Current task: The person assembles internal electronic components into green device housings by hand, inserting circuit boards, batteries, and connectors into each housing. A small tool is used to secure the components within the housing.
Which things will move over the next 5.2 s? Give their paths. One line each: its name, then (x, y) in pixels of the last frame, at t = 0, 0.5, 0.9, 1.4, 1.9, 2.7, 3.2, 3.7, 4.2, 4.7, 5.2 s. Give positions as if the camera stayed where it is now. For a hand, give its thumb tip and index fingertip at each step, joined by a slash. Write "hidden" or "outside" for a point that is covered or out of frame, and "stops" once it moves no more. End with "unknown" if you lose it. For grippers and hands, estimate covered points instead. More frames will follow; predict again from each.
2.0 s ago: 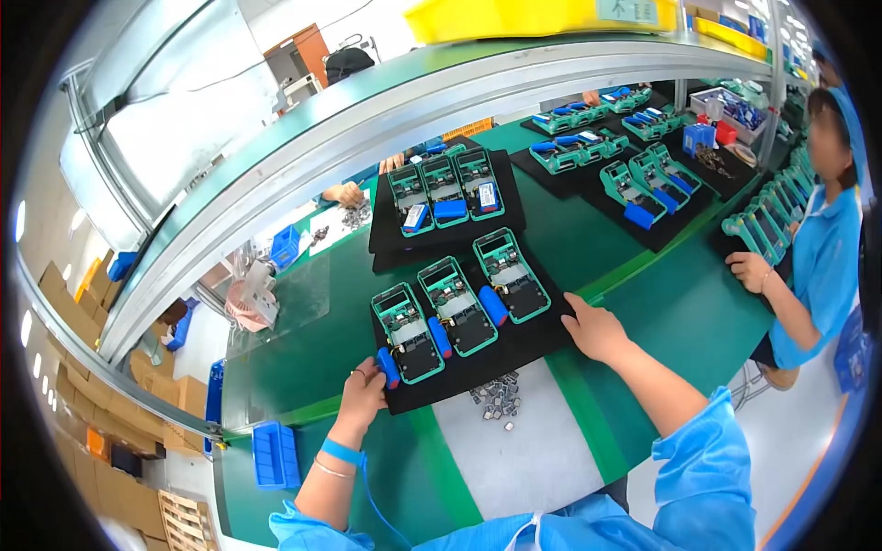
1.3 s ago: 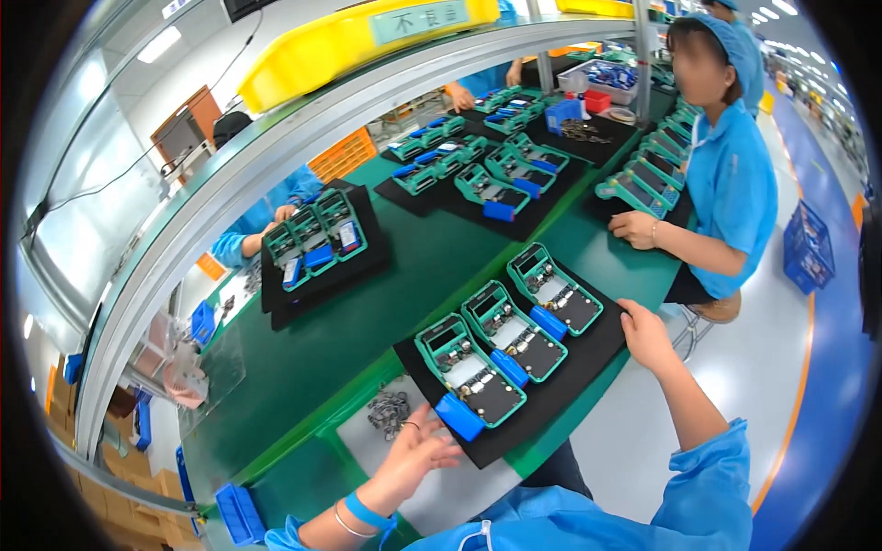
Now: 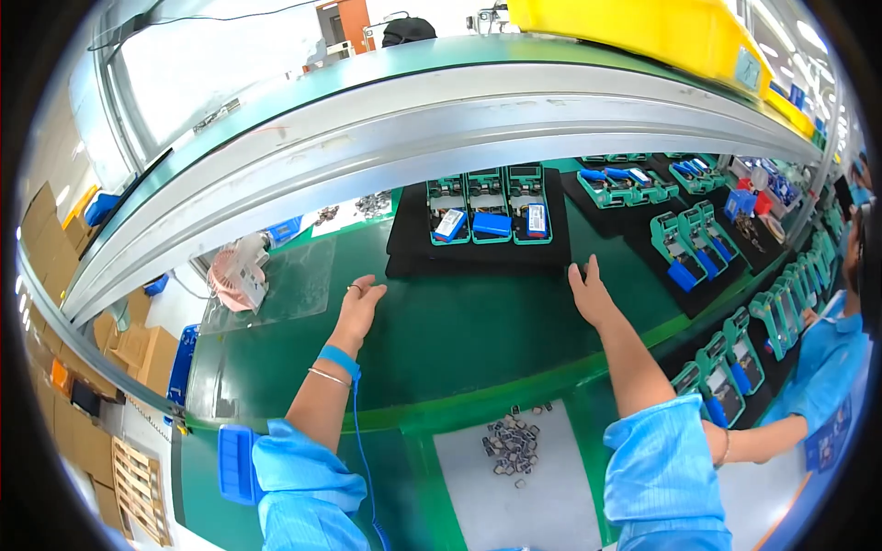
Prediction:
black foam mat: (480, 220) (477, 233) (473, 271) (499, 351) (499, 343) stops
black foam mat: (475, 264) (470, 264) (464, 307) (498, 378) (501, 359) stops
green device housing: (446, 209) (447, 212) (446, 262) (471, 359) (451, 369) (436, 365) (433, 363) (437, 359) (442, 359) (445, 359) (430, 341)
green device housing: (488, 205) (485, 208) (488, 247) (521, 327) stops
green device housing: (529, 204) (526, 205) (536, 240) (574, 311) stops
blue battery pack: (449, 225) (449, 226) (456, 292) (494, 398) (486, 413) (440, 406) (419, 402) (423, 399) (426, 400) (426, 398) (416, 391)
blue battery pack: (492, 223) (490, 225) (499, 279) (541, 362) stops
blue battery pack: (536, 220) (533, 220) (548, 263) (591, 335) (588, 342) stops
left hand: (386, 289)/(377, 280) (385, 252)/(382, 254) (381, 345)/(372, 331) (413, 475)/(401, 439) (497, 432)/(486, 383) (457, 420)/(456, 401) (462, 436)/(458, 414) (461, 435)/(455, 415) (461, 435)/(456, 416) (462, 435)/(458, 414) (437, 413)/(436, 390)
right hand: (564, 270)/(588, 257) (557, 244)/(571, 241) (582, 285)/(593, 281) (630, 365)/(628, 353) (520, 497)/(521, 489) (514, 500)/(514, 498) (462, 406)/(455, 402) (454, 372)/(447, 372) (457, 376)/(451, 375) (456, 359)/(451, 359) (507, 488)/(504, 482)

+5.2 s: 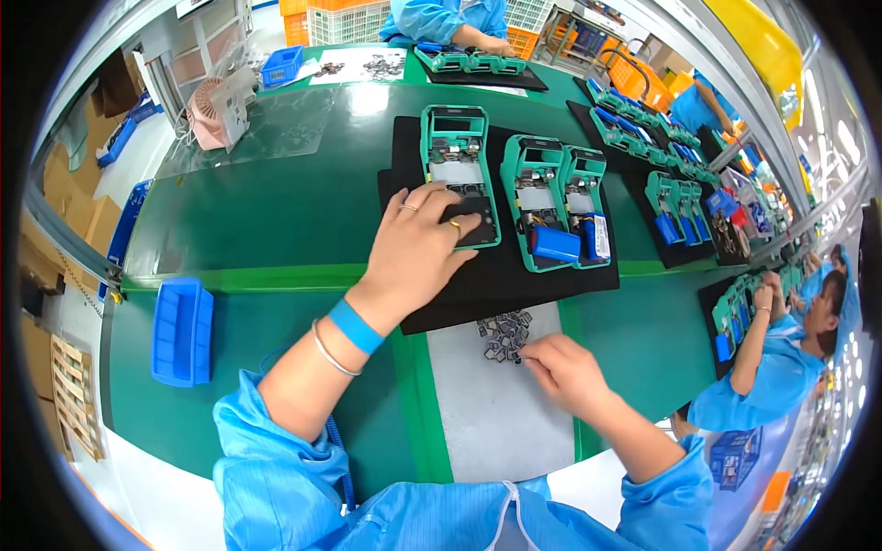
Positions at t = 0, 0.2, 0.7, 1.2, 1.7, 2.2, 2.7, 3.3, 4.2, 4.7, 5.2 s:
green device housing: (537, 201) (537, 201) (537, 201) (537, 201) (537, 201) (537, 201) (542, 190) (536, 188) (534, 187) (533, 185) (527, 183)
blue battery pack: (432, 227) (427, 222) (416, 210) stops
blue battery pack: (554, 244) (554, 244) (554, 244) (566, 201) (539, 228) (522, 217) hidden hidden hidden hidden hidden
left hand: (464, 253)/(474, 222) (466, 244)/(478, 208) (557, 259)/(582, 216) (602, 215)/(605, 176) (591, 242)/(592, 188) (559, 236)/(577, 182) (571, 261)/(576, 208) (547, 248)/(550, 198) (539, 241)/(542, 194) (543, 242)/(548, 192) (544, 251)/(555, 200)
right hand: (526, 364)/(526, 355) (536, 357)/(538, 347) (554, 342)/(559, 339) (568, 343)/(578, 336) (579, 342)/(588, 335) (582, 344)/(589, 336) (571, 336)/(574, 332) (576, 287)/(574, 287) (552, 185)/(546, 173) (558, 173)/(559, 169) (587, 281)/(585, 270)

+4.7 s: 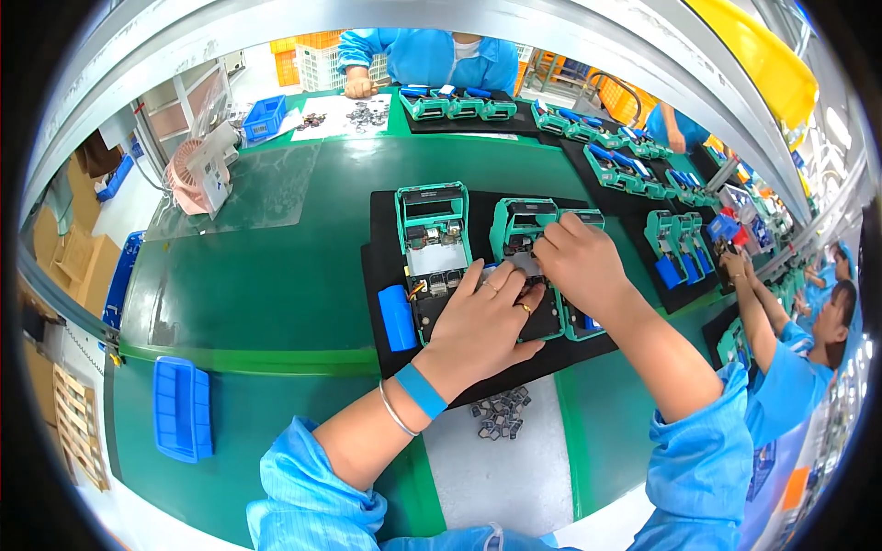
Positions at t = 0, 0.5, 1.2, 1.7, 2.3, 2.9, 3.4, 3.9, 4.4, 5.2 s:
green device housing: (436, 258) (436, 258) (436, 258) (443, 236) (453, 260) stops
green device housing: (582, 273) (582, 273) (582, 273) (582, 273) (582, 273) (582, 273) (601, 254) (588, 255) stops
blue battery pack: (596, 303) (596, 303) (596, 303) (596, 303) (596, 303) (619, 283) (597, 293) hidden hidden hidden
left hand: (535, 341)/(540, 287) (536, 352)/(547, 298) (572, 344)/(586, 286) (555, 329)/(552, 261) (562, 355)/(587, 295) (640, 326)/(652, 292) (633, 311)/(625, 263) (602, 323)/(603, 276) (594, 322)/(593, 275) (603, 320)/(609, 269)
right hand: (552, 260)/(552, 257) (580, 378)/(578, 369) (572, 436)/(569, 424) (586, 433)/(587, 426) (588, 449)/(588, 445) (582, 446)/(585, 441) (595, 436)/(596, 431) (630, 272)/(632, 269) (607, 261)/(607, 257) (620, 249)/(625, 243)

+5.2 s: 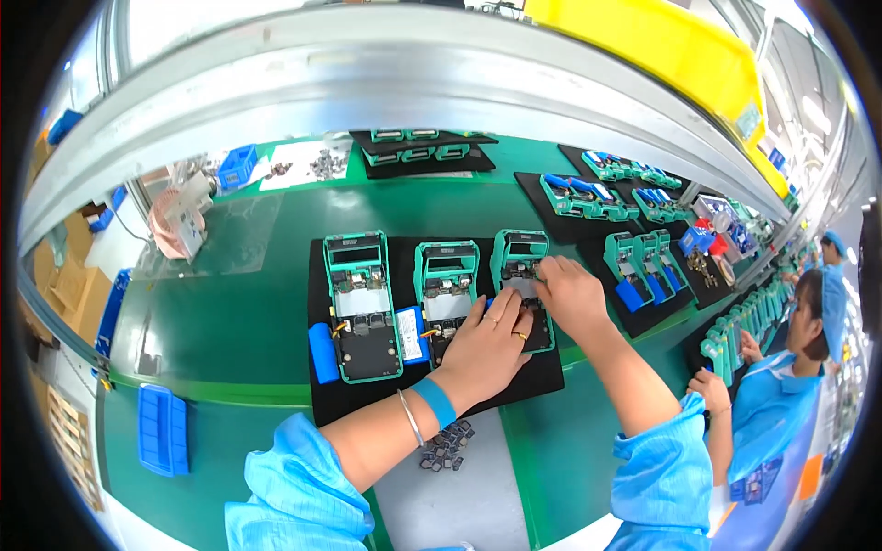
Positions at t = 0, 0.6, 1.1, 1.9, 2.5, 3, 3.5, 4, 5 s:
black foam mat: (433, 324) (433, 324) (435, 322) (586, 439) (626, 427) (636, 425) stops
green device housing: (362, 306) (361, 306) (350, 298) (541, 427) (587, 428) (608, 431) (608, 431) (608, 431) hidden
green device housing: (448, 303) (448, 303) (446, 303) (602, 426) (639, 409) (651, 412) (651, 412) (651, 412) hidden
green device housing: (521, 289) (529, 293) (527, 297) (650, 405) (674, 386) (678, 389) (678, 389) (678, 389) hidden
green device housing: hidden hidden hidden (421, 339) (421, 339) (421, 339) (403, 355) (393, 351) (382, 357)
blue battery pack: (324, 353) (324, 359) (312, 348) (510, 472) (568, 471) (593, 476) (593, 476) (593, 476) hidden
blue battery pack: (411, 335) (411, 335) (408, 331) (580, 452) (623, 436) (638, 436) (638, 436) (638, 436) hidden
blue battery pack: hidden (510, 328) (498, 326) (630, 435) (664, 412) (673, 412) (673, 412) (673, 412) hidden
blue battery pack: hidden hidden hidden (391, 381) (391, 381) (391, 381) (379, 387) (368, 393) (349, 381)
left hand: (525, 357)/(526, 306) (366, 408)/(327, 347) (306, 363)/(314, 352) (534, 511)/(527, 491) (591, 496)/(580, 472) (578, 506)/(578, 471) (409, 432)/(400, 400) (383, 428)/(380, 397) (371, 430)/(364, 401)
right hand: (545, 284)/(548, 278) (569, 316)/(572, 283) (584, 336)/(577, 349) (687, 435)/(682, 440) (706, 424)/(711, 414) (610, 500)/(624, 486) (456, 493)/(457, 485) (448, 487)/(450, 483) (384, 367)/(379, 366)

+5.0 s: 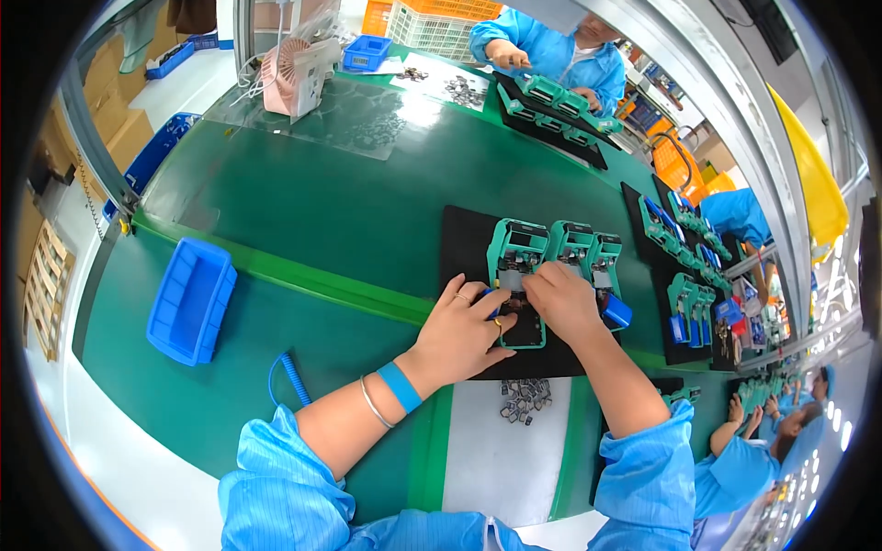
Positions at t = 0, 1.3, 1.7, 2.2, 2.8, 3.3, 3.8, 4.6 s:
green device housing: (518, 282) (518, 282) (517, 283) (516, 279) (498, 259) stops
green device housing: (569, 255) (569, 255) (569, 255) (569, 255) (569, 255) (569, 255) (569, 255) (560, 277)
blue battery pack: (489, 296) (488, 297) (487, 298) (485, 296) (463, 295) stops
blue battery pack: (591, 289) (591, 289) (591, 289) (591, 289) (591, 289) (595, 293) (569, 280) hidden
left hand: (504, 353)/(512, 320) (504, 351)/(510, 320) (502, 352)/(509, 320) (503, 346)/(509, 315) (494, 330)/(509, 298) (621, 327)/(643, 286) (612, 298)/(622, 274) (576, 342)/(596, 312)
right hand: (533, 292)/(534, 290) (533, 291)/(533, 287) (532, 291)/(530, 286) (534, 274)/(535, 270) (585, 375)/(585, 370) (585, 402)/(591, 391) (603, 392)/(605, 393) (590, 401)/(593, 401)

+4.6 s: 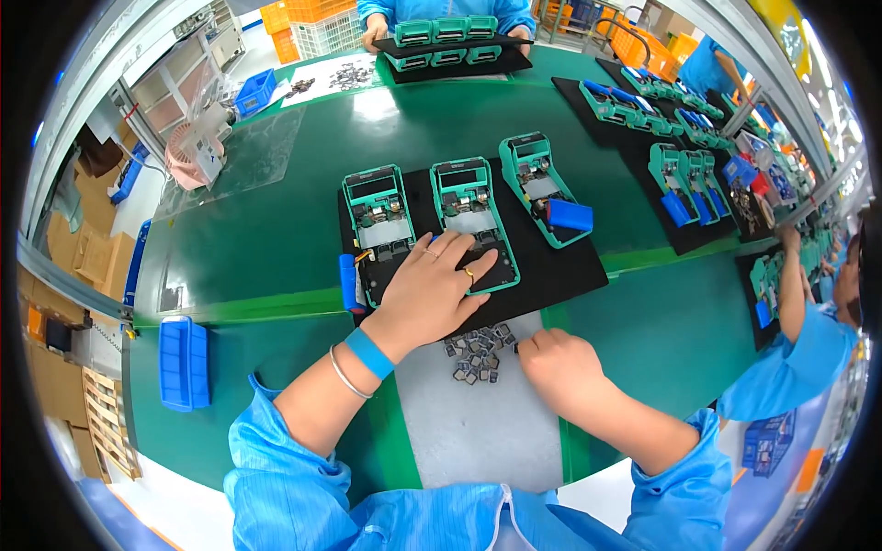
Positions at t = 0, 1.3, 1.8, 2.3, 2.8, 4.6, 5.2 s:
green device housing: (543, 189) (543, 189) (543, 189) (543, 189) (538, 184) (541, 205) (540, 207)
blue battery pack: (569, 215) (569, 215) (569, 215) (569, 215) (587, 217) (508, 218) (506, 218)
left hand: (481, 298)/(493, 255) (461, 301)/(462, 264) (465, 299)/(466, 262) (494, 288)/(491, 248) (592, 234)/(592, 192) (539, 267)/(542, 259) (537, 265)/(538, 258)
right hand: (536, 362)/(538, 360) (478, 233)/(472, 225) (481, 209)/(478, 204) (531, 353)/(530, 348) (528, 365)/(528, 358) (557, 209)/(556, 205) (552, 196)/(550, 190)

